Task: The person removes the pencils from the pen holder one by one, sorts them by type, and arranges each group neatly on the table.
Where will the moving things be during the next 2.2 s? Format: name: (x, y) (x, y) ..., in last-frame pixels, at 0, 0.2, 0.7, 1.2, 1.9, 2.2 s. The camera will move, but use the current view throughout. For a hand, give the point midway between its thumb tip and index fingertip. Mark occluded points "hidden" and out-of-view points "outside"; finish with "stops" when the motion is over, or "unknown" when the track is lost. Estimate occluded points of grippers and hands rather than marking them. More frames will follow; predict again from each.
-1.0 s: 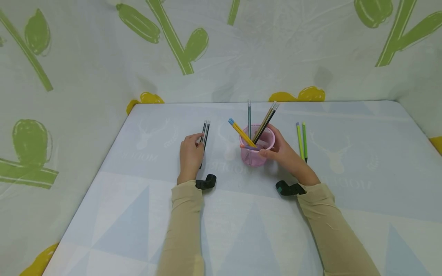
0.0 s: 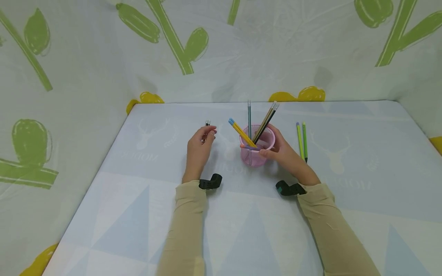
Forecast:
left hand: (214, 130) (226, 133) (242, 140) (250, 143) stops

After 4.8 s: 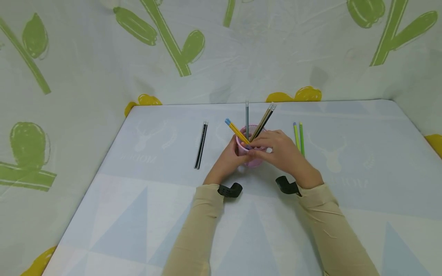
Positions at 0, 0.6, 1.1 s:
purple pencil with orange eraser: (247, 146) (259, 132) (278, 124)
right hand: (249, 152) (258, 138) (275, 123)

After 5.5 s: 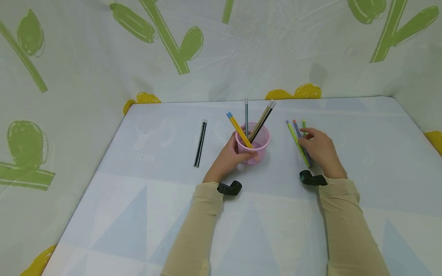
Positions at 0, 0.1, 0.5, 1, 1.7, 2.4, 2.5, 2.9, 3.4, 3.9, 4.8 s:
teal striped pencil: (247, 123) (247, 123) (247, 123) (247, 123) (247, 123) (247, 123) (247, 123) (247, 123) (247, 123) (248, 123) (227, 116)
left hand: (250, 140) (250, 140) (250, 140) (250, 139) (250, 139) (250, 140) (249, 140) (245, 131) (241, 129) (245, 129) (226, 114)
right hand: (301, 134) (299, 131) (294, 127) (274, 129) (258, 133) stops

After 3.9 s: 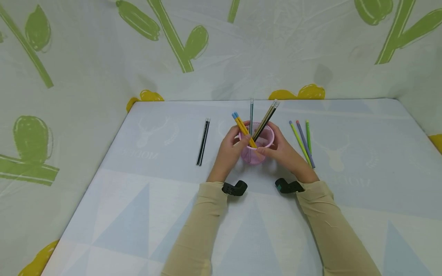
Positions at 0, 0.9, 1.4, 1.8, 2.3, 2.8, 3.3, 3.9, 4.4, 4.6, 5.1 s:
teal striped pencil: (251, 123) (232, 115) (190, 110) (191, 117) (201, 126) (206, 128) (209, 130) (210, 138) (209, 142) stops
left hand: (249, 129) (230, 114) (187, 106) (187, 111) (199, 121) (206, 131) (208, 137) (213, 135) (221, 129) (227, 129) (242, 134)

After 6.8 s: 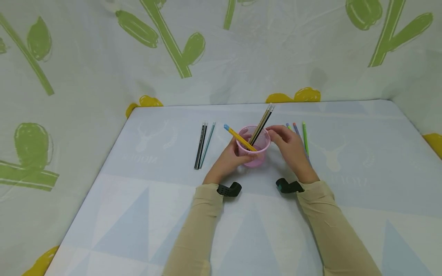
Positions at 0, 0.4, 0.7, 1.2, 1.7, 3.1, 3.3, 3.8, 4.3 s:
yellow pencil with blue eraser: (241, 138) (241, 138) (241, 138) (241, 138) (239, 136) (239, 142) (244, 139) (258, 132) (284, 121)
right hand: (267, 129) (271, 127) (264, 130) (254, 138) (245, 145) (243, 149) (245, 148) (257, 136) (278, 120)

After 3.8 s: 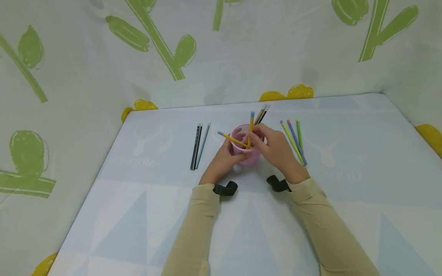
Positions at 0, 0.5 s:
yellow pencil with blue eraser: (251, 130) (276, 119)
right hand: (249, 134) (269, 118)

